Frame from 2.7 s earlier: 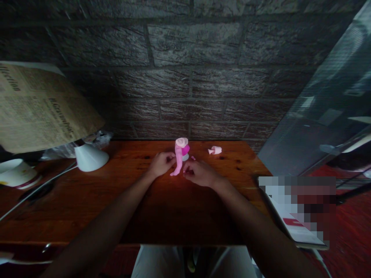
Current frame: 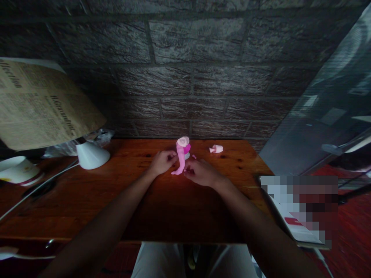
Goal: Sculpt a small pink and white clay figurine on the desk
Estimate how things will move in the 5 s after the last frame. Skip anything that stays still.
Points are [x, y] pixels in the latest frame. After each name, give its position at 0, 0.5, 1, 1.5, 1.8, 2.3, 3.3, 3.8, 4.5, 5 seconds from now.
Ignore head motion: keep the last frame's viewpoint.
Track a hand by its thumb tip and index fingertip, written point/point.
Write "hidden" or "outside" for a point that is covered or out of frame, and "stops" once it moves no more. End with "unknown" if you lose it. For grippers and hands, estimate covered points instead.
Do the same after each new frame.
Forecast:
right hand: [187, 172]/[185, 172] [186, 172]/[184, 172] [186, 173]/[185, 172] [185, 173]/[184, 174] [184, 174]/[183, 174] [179, 174]/[181, 175] [177, 175]/[181, 177] [179, 175]/[183, 177] stops

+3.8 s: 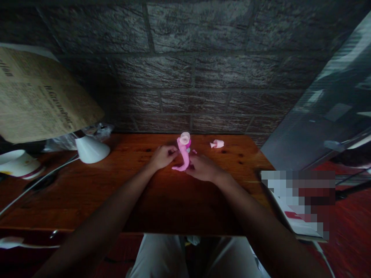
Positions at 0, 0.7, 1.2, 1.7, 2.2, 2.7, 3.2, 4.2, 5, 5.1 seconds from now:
left hand: [178, 152]/[178, 156] [178, 152]/[179, 156] [178, 152]/[178, 153] [182, 151]/[179, 134] [181, 149]/[182, 141] [178, 147]/[179, 140] stops
right hand: [179, 170]/[184, 172] [182, 169]/[187, 172] [182, 170]/[186, 171] [179, 170]/[186, 172] [183, 167]/[184, 169] [197, 166]/[193, 168] [192, 162]/[192, 163] [181, 166]/[178, 168] stops

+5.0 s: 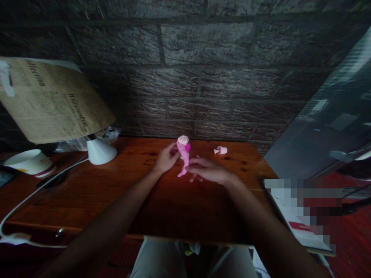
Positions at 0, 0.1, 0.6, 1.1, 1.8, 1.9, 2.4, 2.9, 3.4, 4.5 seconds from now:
right hand: [185, 169]/[183, 172] [184, 169]/[183, 171] [183, 168]/[185, 175] [182, 173]/[185, 177] [183, 181]/[187, 180] stops

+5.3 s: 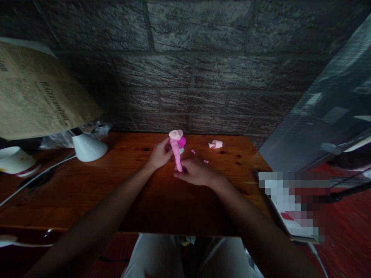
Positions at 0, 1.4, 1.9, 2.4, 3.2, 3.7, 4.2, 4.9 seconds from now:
pink and white clay figurine: [177, 148] [177, 149] [177, 148] [177, 149] [175, 150] [170, 150] [169, 149] [168, 147]

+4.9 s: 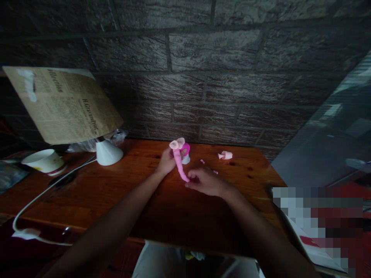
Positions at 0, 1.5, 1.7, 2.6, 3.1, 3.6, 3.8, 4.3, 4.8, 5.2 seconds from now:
pink and white clay figurine: [179, 156] [185, 151] [186, 153] [187, 156] stops

